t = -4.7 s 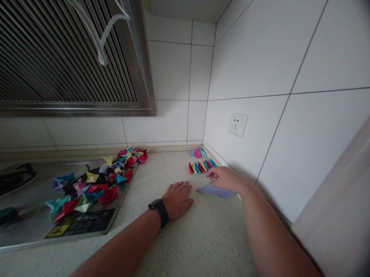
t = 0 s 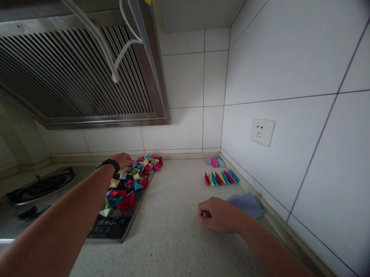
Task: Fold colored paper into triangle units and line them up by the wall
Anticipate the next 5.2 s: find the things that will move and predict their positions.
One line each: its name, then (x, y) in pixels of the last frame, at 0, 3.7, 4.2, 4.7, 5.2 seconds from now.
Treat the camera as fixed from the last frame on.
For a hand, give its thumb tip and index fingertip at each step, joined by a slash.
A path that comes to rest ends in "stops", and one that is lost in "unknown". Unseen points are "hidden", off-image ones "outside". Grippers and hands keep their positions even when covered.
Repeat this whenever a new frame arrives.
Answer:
left hand: (131, 163)/(130, 163) (153, 171)/(150, 169) (130, 159)/(130, 163) (106, 177)/(109, 178) (146, 188)/(144, 181)
right hand: (204, 219)/(204, 223) (225, 198)/(230, 202) (224, 199)/(229, 203) (238, 210)/(235, 208) (220, 191)/(229, 195)

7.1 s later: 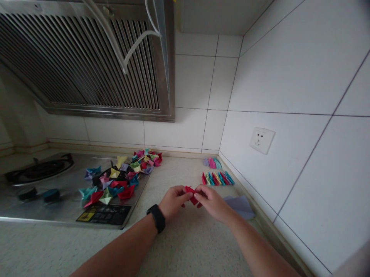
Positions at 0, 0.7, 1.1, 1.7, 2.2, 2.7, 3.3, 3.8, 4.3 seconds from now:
red folded paper boat: (192, 195) (191, 197) (196, 196) (197, 196) (197, 199) (196, 202) (195, 199) (194, 196) (193, 194)
right hand: (194, 194)/(194, 198) (195, 194)/(194, 195) (195, 195)/(195, 195) (197, 195)/(198, 197) (199, 197)/(198, 198) (198, 200)/(200, 204) (197, 199)/(199, 202) (199, 194)/(199, 191) (198, 191)/(199, 198)

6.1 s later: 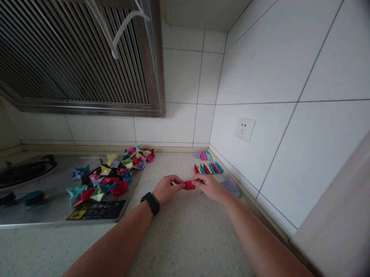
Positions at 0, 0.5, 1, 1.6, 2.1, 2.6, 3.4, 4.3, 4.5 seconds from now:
right hand: (193, 182)/(192, 186) (191, 187)/(190, 189) (189, 188)/(189, 186) (188, 187)/(188, 188) (189, 183)/(188, 183) (189, 183)/(190, 185) (189, 184)/(189, 186) (189, 190)/(190, 191) (191, 188)/(191, 188)

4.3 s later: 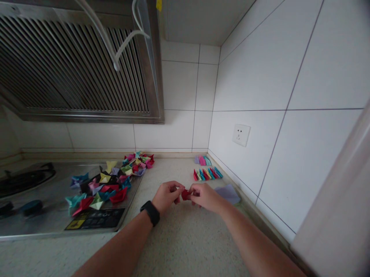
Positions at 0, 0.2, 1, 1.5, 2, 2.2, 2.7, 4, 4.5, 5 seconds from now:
red folded paper boat: (186, 195) (186, 192) (187, 192) (188, 192) (186, 189) (187, 188) (186, 186) (186, 186) (185, 189) (188, 189)
right hand: (188, 197)/(189, 198) (190, 194)/(190, 195) (191, 193)/(190, 194) (191, 192)/(190, 193) (189, 192)/(188, 191) (190, 192)/(188, 191) (190, 191)/(189, 190) (189, 188)/(189, 190) (189, 192)/(191, 195) (191, 184)/(191, 185)

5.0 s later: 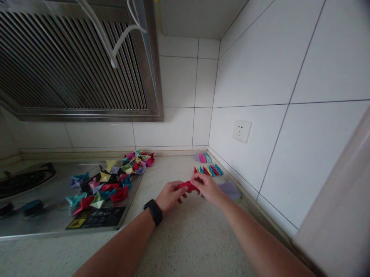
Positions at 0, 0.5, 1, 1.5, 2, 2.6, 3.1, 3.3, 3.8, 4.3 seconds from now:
red folded paper boat: (188, 186) (190, 186) (193, 189) (195, 187) (193, 193) (192, 197) (190, 193) (189, 194) (191, 195) (188, 188)
left hand: (188, 187)/(190, 190) (191, 191)/(194, 194) (190, 190)/(196, 196) (191, 191)/(197, 200) (193, 195)/(198, 202) (193, 194)/(192, 203) (192, 198)/(190, 202) (191, 199)/(188, 200) (191, 200)/(189, 201) (187, 190)/(185, 190)
right hand: (191, 181)/(191, 183) (193, 178)/(194, 186) (195, 178)/(197, 186) (195, 177)/(197, 185) (191, 183)/(197, 191) (189, 186)/(195, 194) (188, 186)/(193, 194) (188, 189)/(193, 193) (189, 189)/(194, 193) (192, 186)/(194, 188)

